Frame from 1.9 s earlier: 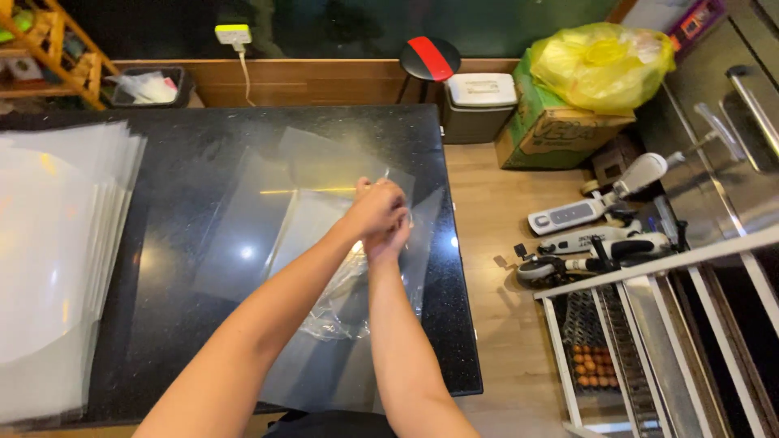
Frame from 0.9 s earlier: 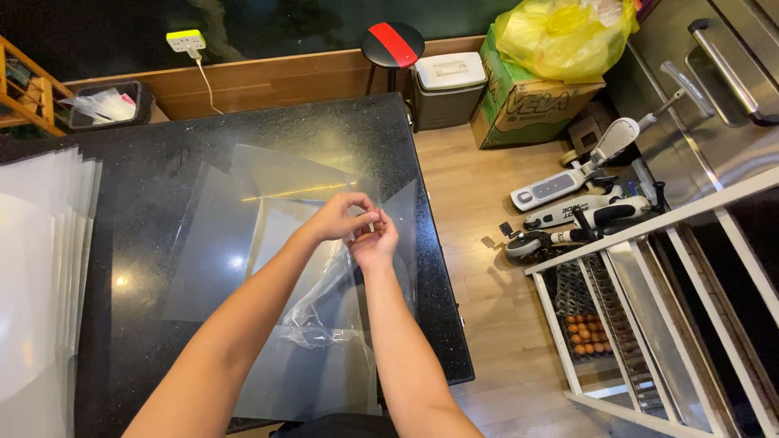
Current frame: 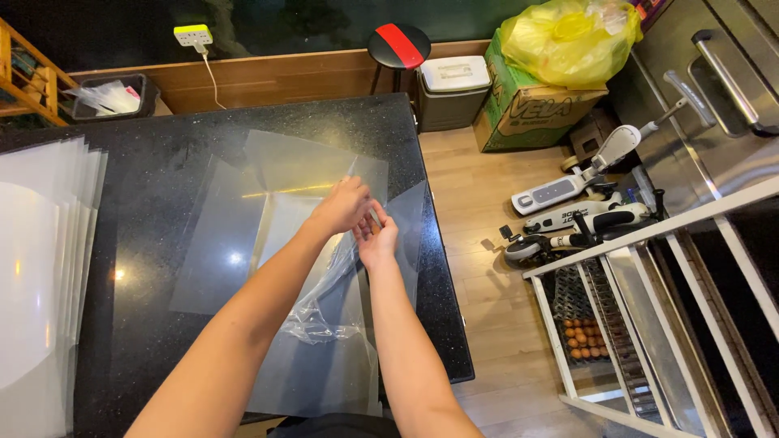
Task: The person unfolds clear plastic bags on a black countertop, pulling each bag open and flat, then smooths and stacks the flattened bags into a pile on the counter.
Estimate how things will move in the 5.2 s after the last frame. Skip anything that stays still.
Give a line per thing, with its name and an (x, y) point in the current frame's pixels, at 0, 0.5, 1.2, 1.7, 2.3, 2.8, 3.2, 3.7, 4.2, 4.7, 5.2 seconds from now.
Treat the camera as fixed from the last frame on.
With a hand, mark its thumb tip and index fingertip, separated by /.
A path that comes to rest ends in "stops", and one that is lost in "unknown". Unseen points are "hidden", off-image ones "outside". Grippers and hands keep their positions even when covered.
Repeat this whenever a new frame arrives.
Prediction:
clear creased plastic sheet: (312, 262) (321, 263) (361, 265) (372, 258) (371, 254) (384, 255) (393, 257) (383, 249) (364, 236) stops
thin crumpled plastic film: (324, 296) (334, 291) (383, 298) (380, 287) (378, 284) (375, 301) (375, 295) (368, 290) (352, 289) (347, 286) (346, 287)
left hand: (369, 205)/(366, 197) (352, 196)/(344, 196) (371, 282)/(371, 278) (368, 288)/(368, 286) (361, 287)/(361, 288) (315, 242)/(324, 248) (349, 212)/(354, 224) (344, 227)/(341, 239) (332, 238)/(327, 244) (329, 242)/(325, 253) (334, 250)/(326, 259)
right hand: (382, 214)/(374, 200) (358, 183)/(356, 174) (349, 196)/(346, 166) (356, 170)/(357, 159) (363, 174)/(361, 165) (347, 244)/(364, 234) (349, 230)/(348, 230) (339, 190)/(337, 196) (327, 176)/(325, 184) (322, 171)/(320, 180) (284, 180)/(289, 178)

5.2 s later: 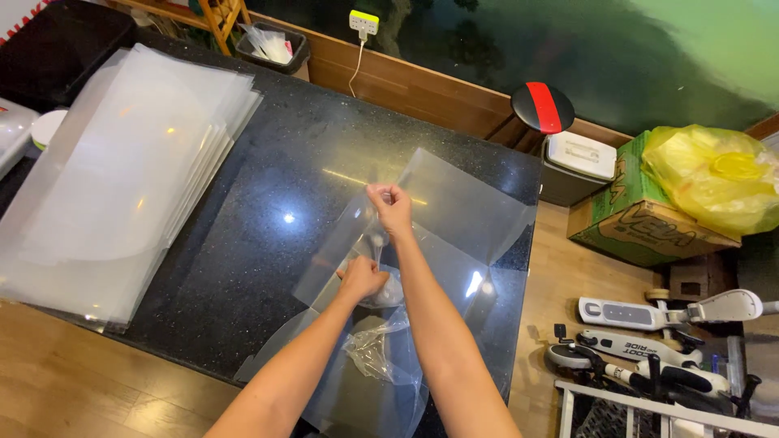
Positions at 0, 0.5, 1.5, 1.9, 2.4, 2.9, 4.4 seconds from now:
clear creased plastic sheet: (414, 277) (412, 282) (420, 258) (416, 251) (419, 249) (419, 241) (434, 259)
thin crumpled plastic film: (380, 316) (385, 312) (321, 314) (282, 340) (314, 335) (318, 351) (320, 354)
left hand: (384, 276)/(372, 281) (377, 261)/(362, 252) (337, 272)/(306, 272) (269, 311)/(262, 292) (303, 296)/(304, 288) (309, 300)/(311, 305) (358, 365)/(352, 352)
right hand: (369, 191)/(374, 191) (372, 213)/(373, 196) (355, 217)/(376, 240) (351, 209)/(381, 231) (309, 262)/(305, 264) (300, 282)/(293, 261) (378, 338)/(370, 332)

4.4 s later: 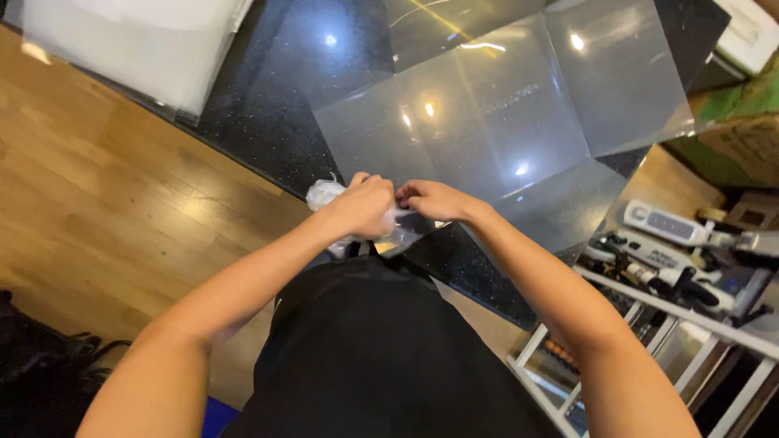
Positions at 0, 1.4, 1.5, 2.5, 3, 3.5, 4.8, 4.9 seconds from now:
clear creased plastic sheet: (487, 122) (483, 126) (489, 121) (507, 119) (507, 119) (485, 95) (482, 59) (479, 60)
thin crumpled plastic film: (347, 209) (346, 200) (333, 193) (377, 158) (403, 138) (414, 156) (461, 49) (455, 50)
left hand: (385, 225)/(380, 212) (371, 183)/(367, 187) (351, 168)/(358, 170) (478, 190)/(484, 179) (404, 91)/(404, 143) (446, 160)/(449, 159) (508, 29)/(498, 40) (500, 30)/(491, 45)
right hand: (407, 203)/(399, 197) (400, 252)/(399, 244) (402, 268)/(397, 241) (483, 149)/(433, 128) (547, 245)/(545, 233) (500, 186)/(507, 181) (516, 38)/(515, 44) (510, 40)/(510, 45)

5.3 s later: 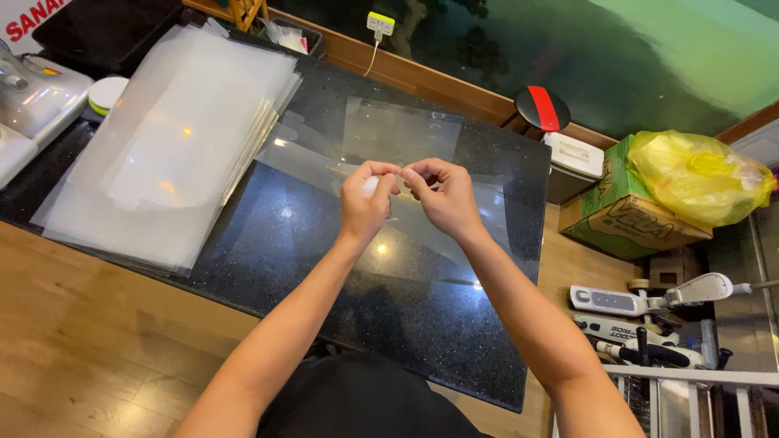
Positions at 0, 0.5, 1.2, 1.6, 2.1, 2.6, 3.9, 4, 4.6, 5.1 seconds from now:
clear creased plastic sheet: (396, 189) (399, 195) (396, 188) (406, 161) (403, 170) (404, 153) (427, 143) (431, 143) (414, 147) (410, 169)
thin crumpled plastic film: (370, 185) (368, 179) (380, 195) (349, 163) hidden hidden hidden hidden hidden hidden
left hand: (391, 173)/(395, 173) (393, 168)/(387, 153) (371, 165)/(378, 168) (367, 139)/(360, 155) (375, 153)/(378, 149) (390, 132)/(393, 143) (430, 66)/(416, 42) (436, 58)/(428, 43) (408, 52)/(411, 47) (390, 53)/(404, 57)
right hand: (406, 173)/(404, 175) (406, 164)/(402, 166) (416, 124)/(417, 133) (451, 90)/(452, 101) (465, 94)/(469, 98) (422, 118)/(438, 74) (441, 83)/(454, 90) (446, 71)/(461, 80) (433, 78)/(459, 85) (478, 64)/(501, 78)

